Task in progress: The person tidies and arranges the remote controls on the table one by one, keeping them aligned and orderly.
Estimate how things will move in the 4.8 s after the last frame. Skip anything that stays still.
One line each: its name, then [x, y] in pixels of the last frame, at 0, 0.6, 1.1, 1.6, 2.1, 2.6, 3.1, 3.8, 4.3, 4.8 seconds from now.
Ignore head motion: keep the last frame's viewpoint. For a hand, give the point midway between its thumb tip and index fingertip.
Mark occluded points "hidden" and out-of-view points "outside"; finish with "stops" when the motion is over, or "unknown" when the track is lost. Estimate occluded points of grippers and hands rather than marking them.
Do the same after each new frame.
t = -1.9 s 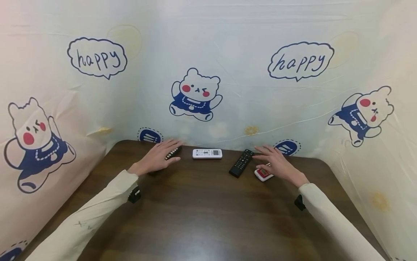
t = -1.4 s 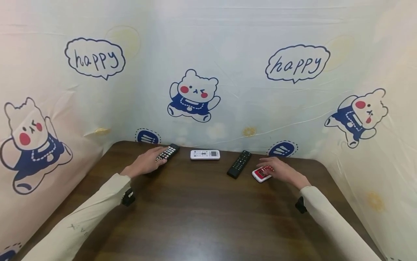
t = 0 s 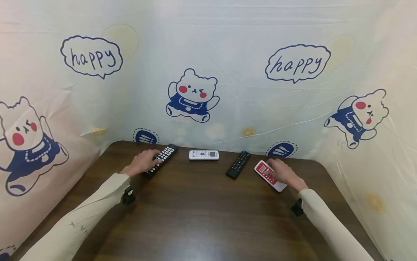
red and white remote: [270, 176] [264, 174] [250, 174] [238, 177] [225, 179] [215, 181] stops
right hand: [261, 169] [261, 165] [249, 165] [236, 167] [225, 170] [214, 171] [214, 171] [216, 174] [221, 170] [227, 165]

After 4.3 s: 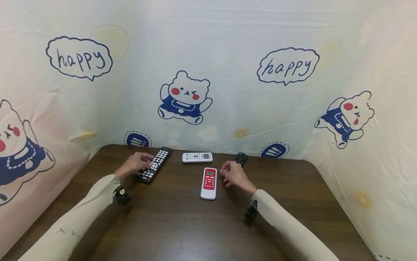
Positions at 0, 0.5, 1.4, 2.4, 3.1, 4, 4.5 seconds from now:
right hand: [215, 172] [221, 167] [231, 160] [236, 156] [232, 159] [236, 164] [237, 165]

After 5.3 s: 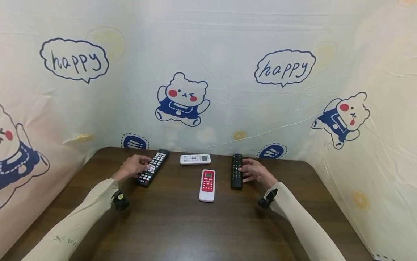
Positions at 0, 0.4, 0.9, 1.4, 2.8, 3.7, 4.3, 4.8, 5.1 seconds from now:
slim black remote: [237, 171] [236, 172] [234, 174] [232, 178] [225, 185] stops
left hand: [143, 164] [143, 164] [143, 164] [142, 164] [142, 164] [142, 164] [143, 164] [148, 153] [156, 148]
right hand: [235, 166] [234, 166] [233, 168] [230, 171] [223, 178] stops

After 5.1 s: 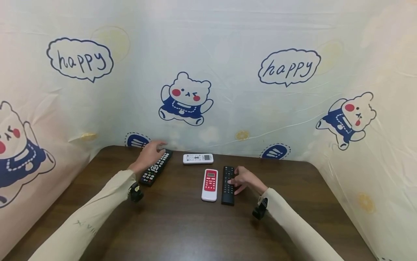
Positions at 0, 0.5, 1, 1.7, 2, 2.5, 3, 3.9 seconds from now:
small white remote: [198, 159] [198, 159] [198, 159] [198, 158] [198, 159] [199, 161] [195, 165] [191, 172]
left hand: [159, 147] [169, 149] [177, 150] [186, 154] [190, 159] [190, 159] [186, 164] [183, 169]

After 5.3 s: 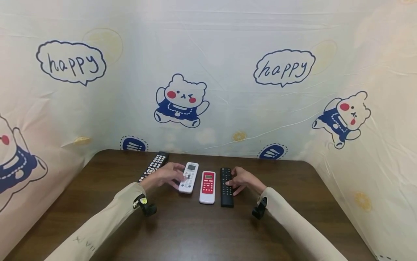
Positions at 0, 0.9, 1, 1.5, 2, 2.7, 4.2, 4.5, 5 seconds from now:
left hand: [179, 174] [179, 180] [179, 180] [180, 180] [177, 176] [170, 164] unknown

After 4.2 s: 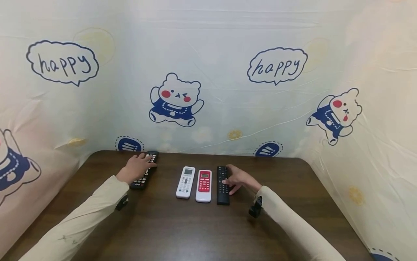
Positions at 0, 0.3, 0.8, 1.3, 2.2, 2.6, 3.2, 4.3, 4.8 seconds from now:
large black remote with white buttons: hidden [144, 171] [145, 175] [151, 175] [164, 169] [166, 172] [168, 179] [166, 181] [166, 183]

